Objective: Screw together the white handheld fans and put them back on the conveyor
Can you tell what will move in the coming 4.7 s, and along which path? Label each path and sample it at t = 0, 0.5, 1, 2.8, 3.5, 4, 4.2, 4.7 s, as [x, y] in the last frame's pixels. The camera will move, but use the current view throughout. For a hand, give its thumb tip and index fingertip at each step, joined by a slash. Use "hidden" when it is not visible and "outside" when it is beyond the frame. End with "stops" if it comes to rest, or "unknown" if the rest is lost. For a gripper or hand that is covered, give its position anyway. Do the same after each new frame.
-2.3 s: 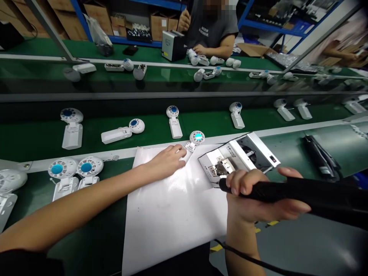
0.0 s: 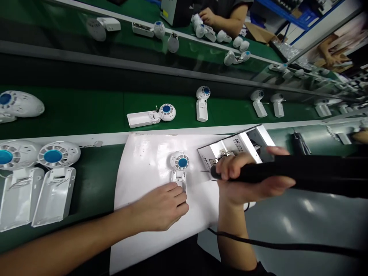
black electric screwdriver: [287, 172] [246, 168] [298, 217] [224, 163] [319, 181] [261, 191] [256, 181] [228, 160]
white handheld fan: [179, 170] [175, 170] [189, 165] [117, 118] stops
white handheld fan: [202, 103] [202, 103] [202, 103] [170, 169] stops
left hand: [182, 211]/[177, 211] [183, 212]/[178, 210] [178, 196]/[174, 190] [178, 207]/[177, 206] [177, 208]/[175, 209] [180, 209]/[177, 207] stops
right hand: [298, 182]/[267, 152] [225, 174]/[216, 156] [262, 233]/[246, 170] [209, 184]/[193, 152] [331, 189]/[300, 156] [268, 217]/[232, 167] [264, 196]/[228, 159] [216, 170]/[204, 153]

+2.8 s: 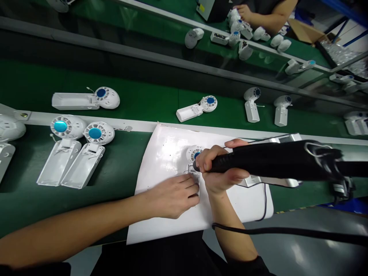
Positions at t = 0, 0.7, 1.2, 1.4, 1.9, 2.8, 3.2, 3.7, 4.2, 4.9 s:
black electric screwdriver: [267, 161] outside [311, 194] [302, 184] [267, 160] outside outside [307, 172] [253, 161] hidden
white handheld fan: [193, 163] [197, 163] [194, 164] [193, 164] [192, 164] [17, 78] stops
white handheld fan: [252, 104] [252, 104] [252, 104] [252, 104] [252, 104] [252, 104] [204, 90] [194, 163] [192, 161] [198, 164]
left hand: [192, 201]/[191, 199] [191, 201]/[189, 202] [194, 202]/[191, 200] [194, 202]/[190, 201] [195, 203]/[190, 199] [187, 112]/[188, 104] [188, 110]/[191, 112] [196, 205]/[193, 200] [198, 206]/[196, 201] [197, 203]/[191, 203]
right hand: [250, 177]/[227, 147] outside/[361, 168] [316, 220]/[275, 167] [312, 200]/[266, 159] [254, 167]/[236, 151] outside outside/[324, 162] [318, 196]/[257, 151] [237, 182]/[213, 150] unknown

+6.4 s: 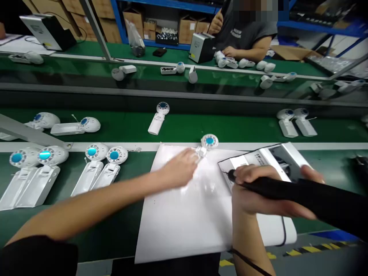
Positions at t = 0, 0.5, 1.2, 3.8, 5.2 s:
black electric screwdriver: [299, 198] [343, 189] [292, 192] outside [267, 172]
white handheld fan: [204, 149] [38, 123] stops
white handheld fan: [159, 117] [150, 115] [210, 180] [219, 191] [207, 175]
left hand: [192, 170]/[192, 167] [151, 135]/[146, 132] [206, 215]/[205, 220] outside [202, 217]/[205, 219]
right hand: [312, 215]/[295, 168] [326, 193]/[297, 164] [327, 221]/[268, 169] outside [244, 188]/[231, 156]

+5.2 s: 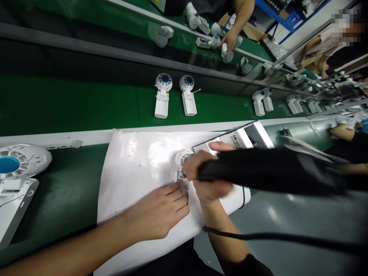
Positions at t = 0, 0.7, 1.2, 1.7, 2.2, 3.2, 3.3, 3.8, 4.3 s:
black electric screwdriver: [267, 170] [268, 173] [246, 166] [302, 195] [279, 206] [360, 221] [354, 215] [269, 164] [234, 150]
white handheld fan: [182, 170] [178, 168] [181, 168] [196, 103] [131, 108] stops
white handheld fan: [163, 95] [163, 95] [163, 95] [163, 95] [66, 76] [161, 170] [169, 170] stops
white handheld fan: [188, 95] [188, 95] [188, 95] [188, 95] [188, 95] [185, 176] [189, 181] stops
left hand: [177, 211]/[180, 212] [178, 209]/[180, 208] [188, 214]/[182, 204] [167, 121]/[170, 119] [89, 116]/[110, 103] [167, 201]/[173, 204] [172, 203]/[174, 206] [171, 206]/[175, 209] [172, 205]/[175, 209]
right hand: [237, 197]/[213, 146] [283, 199]/[246, 151] [232, 175]/[216, 153] [337, 221]/[300, 159] [331, 233]/[290, 184] unknown

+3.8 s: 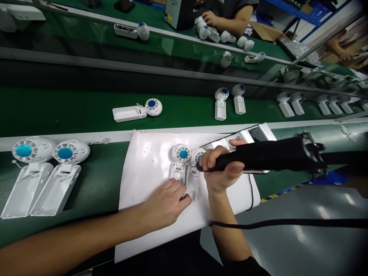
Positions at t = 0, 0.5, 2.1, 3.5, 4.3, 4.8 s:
black electric screwdriver: [262, 156] [232, 145] [289, 170] [295, 195] [280, 194] [335, 168]
white handheld fan: [179, 163] [179, 164] [179, 163] [190, 127] [185, 101] [185, 101]
white handheld fan: [221, 103] [221, 103] [221, 103] [221, 103] [115, 88] [114, 87]
white handheld fan: [239, 100] [239, 100] [239, 100] [239, 100] [239, 100] [140, 91]
left hand: [180, 198]/[183, 201] [180, 198]/[183, 201] [188, 200]/[185, 202] [180, 155]/[186, 152] [123, 119]/[135, 108] [139, 100]/[138, 105]
right hand: [242, 164]/[231, 146] [219, 158]/[216, 141] [297, 167]/[249, 159] [321, 206]/[313, 170] [310, 204]/[299, 174] [279, 153]/[277, 145]

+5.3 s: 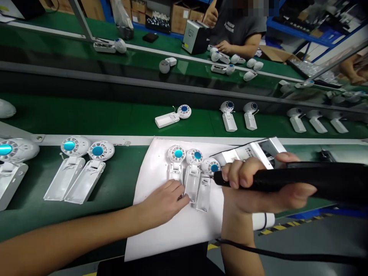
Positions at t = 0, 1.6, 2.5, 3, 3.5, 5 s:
black electric screwdriver: [293, 179] [286, 181] [273, 176] [315, 185] [359, 195] [191, 160]
white handheld fan: [176, 163] [180, 167] [178, 164] [152, 138] [118, 116] [118, 116]
white handheld fan: [228, 116] [228, 116] [228, 116] [228, 116] [165, 108] hidden
left hand: [180, 197]/[184, 200] [181, 204]/[184, 209] [175, 192]/[184, 182] [134, 158]/[149, 150] [157, 127]/[156, 125] [181, 211]/[176, 210]
right hand: [309, 188]/[276, 160] [253, 170]/[249, 155] [232, 173]/[239, 150] unknown

